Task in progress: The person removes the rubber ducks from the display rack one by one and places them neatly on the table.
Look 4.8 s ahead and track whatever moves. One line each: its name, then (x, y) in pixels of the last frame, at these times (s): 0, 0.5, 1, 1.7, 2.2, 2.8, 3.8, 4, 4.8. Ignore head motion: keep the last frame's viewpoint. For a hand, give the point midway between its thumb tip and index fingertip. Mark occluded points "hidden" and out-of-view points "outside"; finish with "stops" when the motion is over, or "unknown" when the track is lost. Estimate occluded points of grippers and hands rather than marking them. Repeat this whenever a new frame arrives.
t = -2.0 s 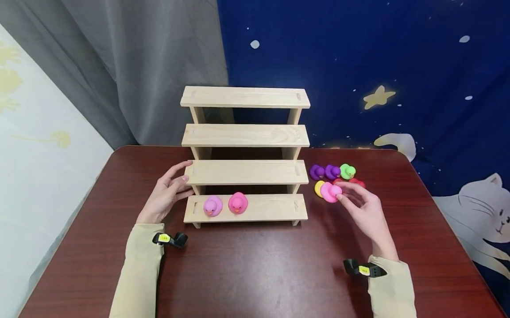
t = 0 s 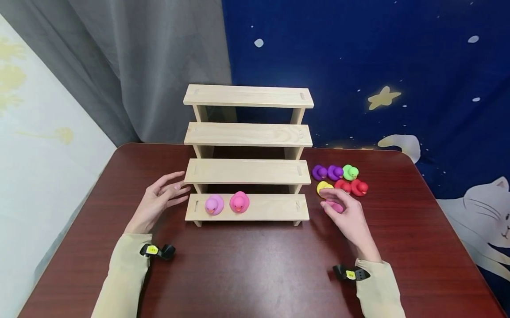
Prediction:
bright pink rubber duck: (239, 202) (239, 202) (239, 202) (239, 202) (238, 203) (238, 205) (261, 205) (265, 205) (288, 204)
left hand: (174, 180) (175, 189) (177, 200) (187, 205) stops
right hand: (315, 198) (295, 196) (271, 195) (241, 198) (231, 203) (230, 205) (256, 206) (261, 206) (285, 205)

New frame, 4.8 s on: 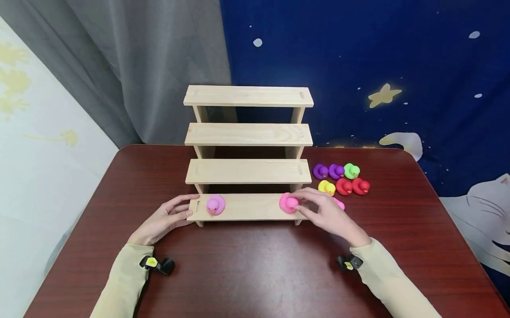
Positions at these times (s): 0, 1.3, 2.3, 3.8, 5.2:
bright pink rubber duck: (288, 203) (326, 200) (356, 200) (352, 205) (352, 205)
right hand: (286, 204) (325, 200) (356, 201) (353, 198) (295, 203)

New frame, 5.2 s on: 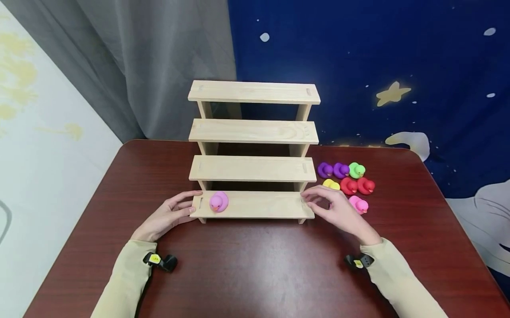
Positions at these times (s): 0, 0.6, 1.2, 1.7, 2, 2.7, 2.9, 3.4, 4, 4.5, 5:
light lilac-pink rubber duck: (218, 201) (218, 201) (218, 201) (218, 201) (218, 201) (216, 202) (216, 202) (220, 203) (230, 202) (238, 202) (248, 202)
right hand: (299, 202) (272, 204) (247, 204) (230, 205) (221, 202) (208, 203) (209, 202) (213, 204) (224, 203) (232, 203) (243, 203)

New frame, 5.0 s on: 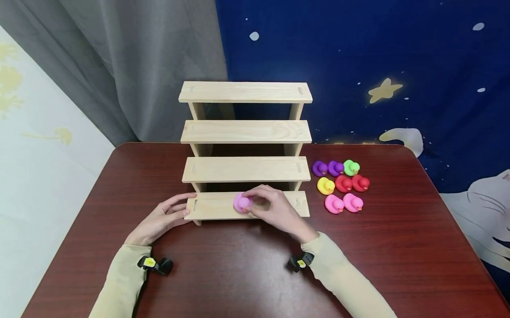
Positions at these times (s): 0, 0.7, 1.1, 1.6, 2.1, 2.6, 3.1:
light lilac-pink rubber duck: (243, 203) (256, 202) (271, 202) (293, 202) (310, 199) (332, 196) (345, 195)
right hand: (237, 204) (251, 203) (267, 203) (290, 204) (309, 201) (332, 198) (345, 197)

